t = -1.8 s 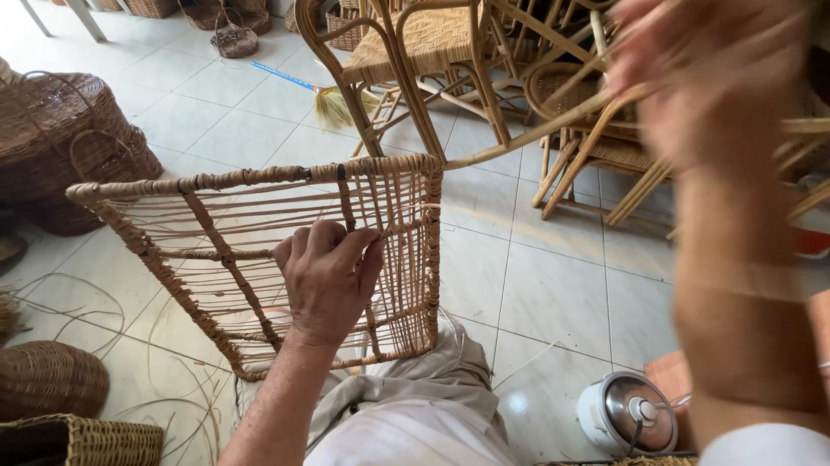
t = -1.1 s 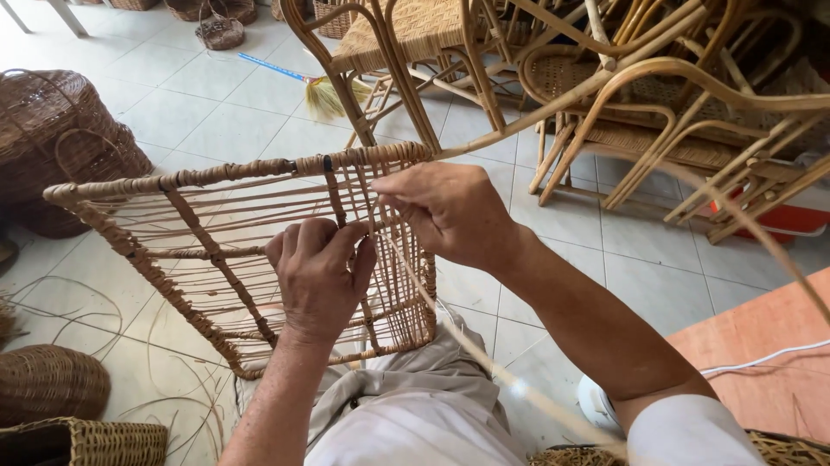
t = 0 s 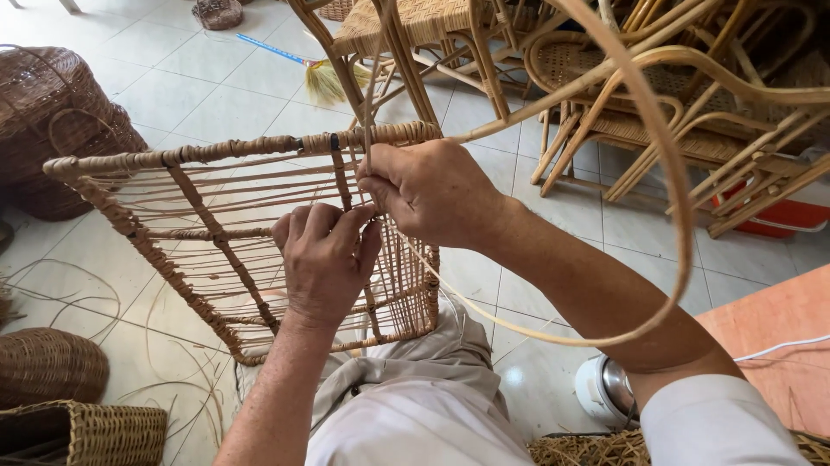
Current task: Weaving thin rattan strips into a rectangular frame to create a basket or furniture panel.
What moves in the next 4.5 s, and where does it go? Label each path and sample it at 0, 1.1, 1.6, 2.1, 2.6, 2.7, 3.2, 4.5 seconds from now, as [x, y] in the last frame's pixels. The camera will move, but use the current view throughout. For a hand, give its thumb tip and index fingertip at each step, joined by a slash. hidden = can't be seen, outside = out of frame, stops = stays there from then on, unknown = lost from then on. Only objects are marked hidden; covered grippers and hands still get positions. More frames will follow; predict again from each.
long thin rattan strip: [668, 304] [567, 401] [524, 209] [523, 343] [598, 304] [436, 282] outside [425, 197]
right hand: [365, 172]/[376, 184] [372, 183]/[377, 194] [366, 171]/[369, 178] [379, 171]/[363, 164] [382, 176]/[376, 181] [382, 170]/[375, 173] [381, 205]/[371, 203] [362, 184]/[380, 201]

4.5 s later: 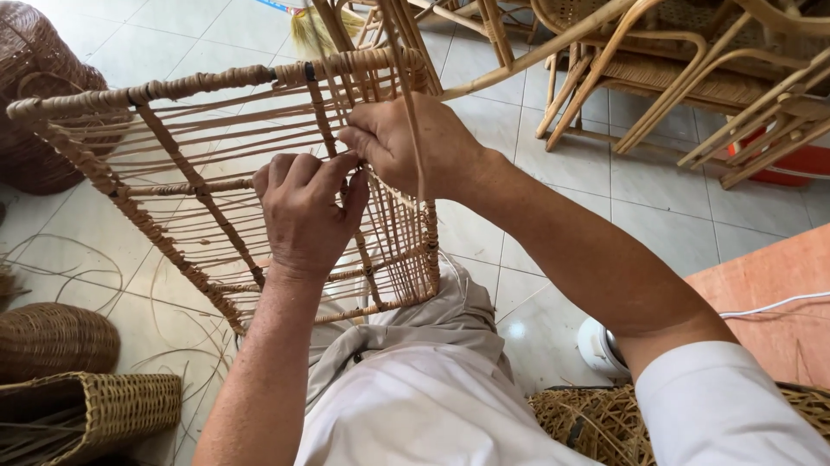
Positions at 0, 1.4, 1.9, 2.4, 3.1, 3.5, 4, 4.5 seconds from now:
long thin rattan strip: [418, 149] [404, 90] [550, 226] [593, 283] [575, 367] [650, 377] [595, 424] [635, 407]
right hand: [348, 134]/[368, 154] [319, 37]/[339, 71] [318, 76]/[329, 91] [327, 103]/[339, 111] [336, 112]/[333, 121] [347, 137]/[348, 138] [366, 155]/[351, 144] [362, 134]/[367, 137]

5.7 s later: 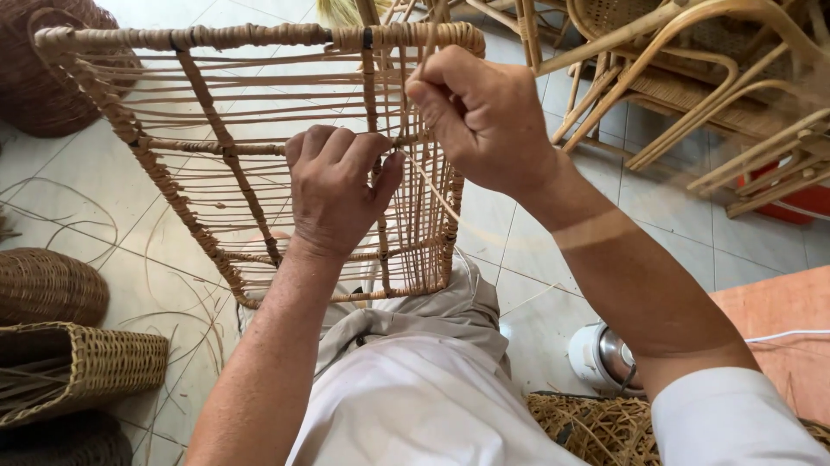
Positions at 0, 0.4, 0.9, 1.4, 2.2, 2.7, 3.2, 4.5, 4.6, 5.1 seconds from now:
long thin rattan strip: [584, 233] [495, 114] [469, 96] [493, 102] [461, 86] [460, 88] [484, 83] [482, 72] [483, 68] [478, 80]
left hand: [399, 146]/[383, 149] [399, 145]/[385, 139] [404, 139]/[377, 123] [393, 134]/[372, 46] [393, 132]/[368, 44] [396, 135]/[367, 40] [392, 135]/[371, 46] [391, 138]/[364, 44] [389, 137]/[364, 44] [394, 137]/[357, 44]
right hand: [413, 86]/[421, 100] [406, 86]/[412, 98] [400, 62]/[407, 76] [398, 61]/[400, 63] [423, 227]/[417, 178] [404, 207]/[410, 154] [418, 187]/[406, 167] [412, 177]/[405, 172] [415, 176]/[409, 176] [417, 191]/[413, 172]

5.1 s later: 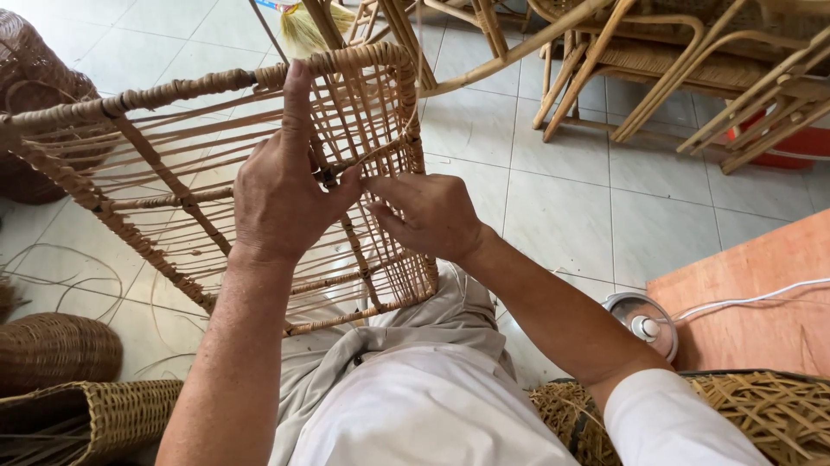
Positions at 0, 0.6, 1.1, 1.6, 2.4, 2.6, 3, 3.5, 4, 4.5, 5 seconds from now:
long thin rattan strip: [418, 91] [412, 150] [427, 328] [640, 399] [382, 237] [427, 242] [480, 284] [492, 337] [544, 343] [529, 346] [443, 370]
left hand: [352, 155]/[291, 77] [347, 159]/[299, 79] [346, 158]/[311, 141] [345, 165]/[312, 152] [346, 164]/[316, 155] [343, 164]/[315, 155] [344, 157]/[320, 150] [345, 161]/[336, 160] stops
right hand: [379, 204]/[370, 187] [381, 206]/[379, 208] [551, 440]/[550, 419] [449, 290]/[460, 289] [399, 295]/[408, 292] [463, 286]/[469, 299] [687, 412]/[666, 399] outside/[664, 444] [438, 217]/[416, 231] [368, 221]/[361, 221] [386, 238]/[365, 230]

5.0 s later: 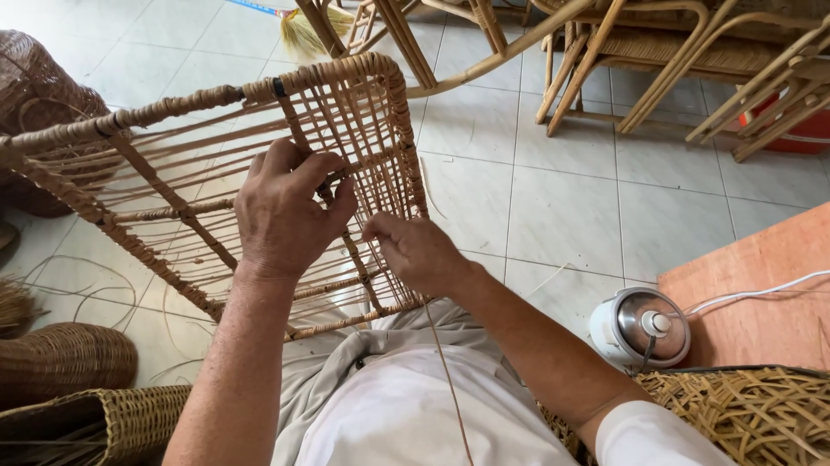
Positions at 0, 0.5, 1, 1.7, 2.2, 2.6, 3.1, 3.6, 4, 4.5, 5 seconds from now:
rectangular woven rattan frame: [232, 205] [233, 207] [238, 209] [242, 205] [243, 210] [243, 209] [239, 207] [265, 212] [261, 213] [268, 217] [271, 218]
long thin rattan strip: [447, 375] [516, 367] [474, 380] [496, 211] [615, 133] [662, 159] [656, 147] [656, 143] [661, 174] [323, 102] hidden
left hand: [346, 175]/[336, 168] [343, 174]/[336, 169] [347, 179]/[343, 175] [352, 173]/[343, 173] [349, 169]/[344, 170] [346, 165]/[339, 167] [348, 162]/[336, 164] [337, 146]/[317, 123] [330, 122]/[321, 141] [277, 66]/[274, 76] unknown
right hand: [388, 243]/[366, 237] [386, 244]/[366, 250] [399, 246]/[379, 253] [393, 122]/[352, 130] [378, 169]/[402, 60] [360, 184]/[393, 60] [348, 173]/[395, 65] [339, 184]/[396, 66] [354, 186]/[395, 69] [342, 185]/[399, 68] [341, 188]/[396, 68]

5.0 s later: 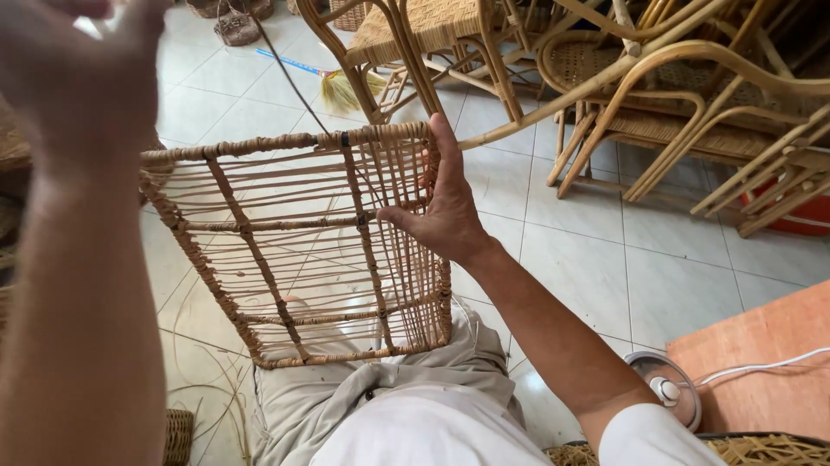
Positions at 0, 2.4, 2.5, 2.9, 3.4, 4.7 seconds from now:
long thin rattan strip: hidden [306, 217] [366, 229] [717, 299] [627, 416] [442, 200]
right hand: [374, 217]/[435, 120] [388, 208]/[394, 211] [387, 209]/[392, 211] [388, 208]/[391, 211] [390, 206]/[392, 205] [390, 200]/[394, 201]

